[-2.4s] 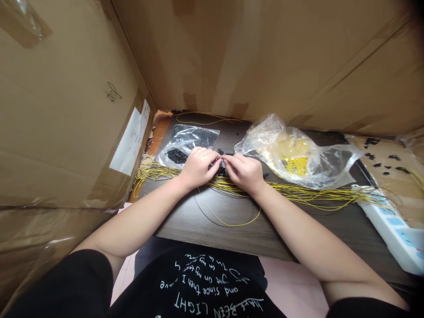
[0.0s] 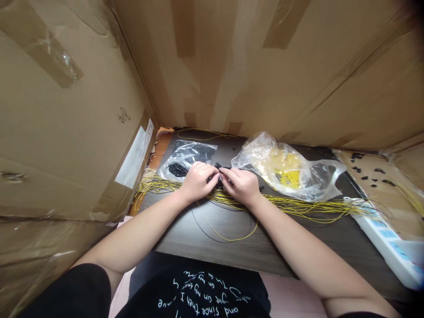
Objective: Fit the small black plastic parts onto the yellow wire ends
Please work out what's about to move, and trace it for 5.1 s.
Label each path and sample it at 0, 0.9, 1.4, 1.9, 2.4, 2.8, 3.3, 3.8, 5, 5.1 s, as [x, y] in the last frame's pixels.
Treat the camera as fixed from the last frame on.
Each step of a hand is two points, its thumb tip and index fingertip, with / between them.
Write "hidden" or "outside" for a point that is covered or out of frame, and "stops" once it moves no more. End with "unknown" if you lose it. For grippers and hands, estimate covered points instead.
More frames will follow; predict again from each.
right hand: [223, 176]/[220, 170] [223, 175]/[222, 173] [223, 176]/[222, 174] [223, 176]/[222, 175] [224, 176]/[224, 177] [237, 174]/[233, 172] [265, 190]/[260, 188] [251, 182]/[250, 181] [241, 178]/[243, 179] [242, 179]/[243, 179]

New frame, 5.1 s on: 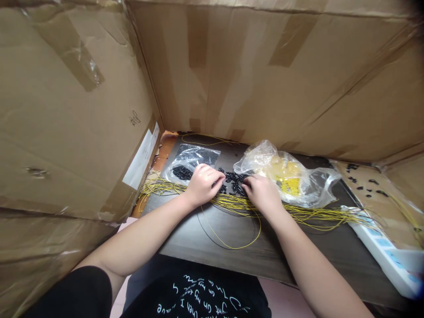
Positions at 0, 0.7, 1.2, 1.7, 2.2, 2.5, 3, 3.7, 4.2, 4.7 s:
small black plastic part: hidden [244, 178] [233, 183] [234, 184] [234, 184] [235, 185] [234, 187] [234, 184] [233, 185] [235, 188]
left hand: [224, 178]/[224, 180] [226, 182]/[229, 181] [228, 185]/[231, 183] [229, 186]/[233, 184] [230, 187]/[232, 185] [230, 187]/[234, 184] [230, 188]/[231, 188] [229, 184]/[230, 185] [229, 185]/[231, 185] [230, 189]/[233, 188]
right hand: [244, 184]/[245, 185] [251, 183]/[245, 183] [236, 187]/[231, 185] [234, 188]/[233, 190] [235, 187]/[233, 190] [236, 188]/[235, 192] [236, 189]/[234, 193] [235, 187]/[235, 184] [233, 190]/[231, 185] [235, 193]/[231, 186]

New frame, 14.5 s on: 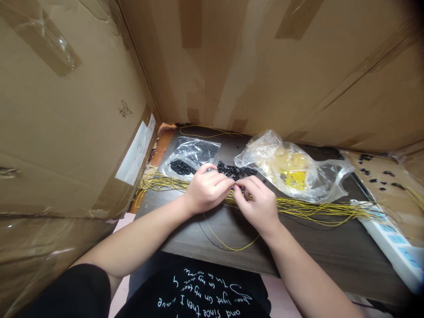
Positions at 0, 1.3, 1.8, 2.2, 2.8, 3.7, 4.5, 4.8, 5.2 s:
left hand: [230, 185]/[233, 184] [230, 185]/[233, 184] [231, 185]/[233, 185] [232, 184]/[237, 175] [233, 182]/[231, 173] [230, 180]/[228, 184] [229, 180]/[228, 183] [228, 177]/[227, 181] [229, 177]/[229, 177]
right hand: [237, 186]/[233, 186] [234, 188]/[235, 183] [234, 187]/[235, 181] [239, 184]/[234, 178] [238, 182]/[230, 177] [236, 180]/[231, 176] [235, 180]/[229, 175] [236, 178]/[234, 179] [235, 181]/[233, 184]

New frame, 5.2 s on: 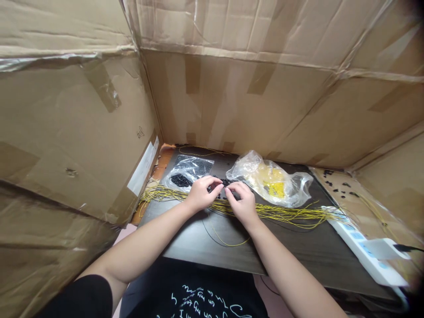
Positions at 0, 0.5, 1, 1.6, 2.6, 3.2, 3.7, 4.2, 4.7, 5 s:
right hand: [227, 189]/[226, 192] [251, 185]/[250, 186] [242, 187]/[242, 180] [239, 188]/[239, 190] [242, 189]/[238, 187] [231, 181]/[230, 181] [228, 185]/[226, 185] stops

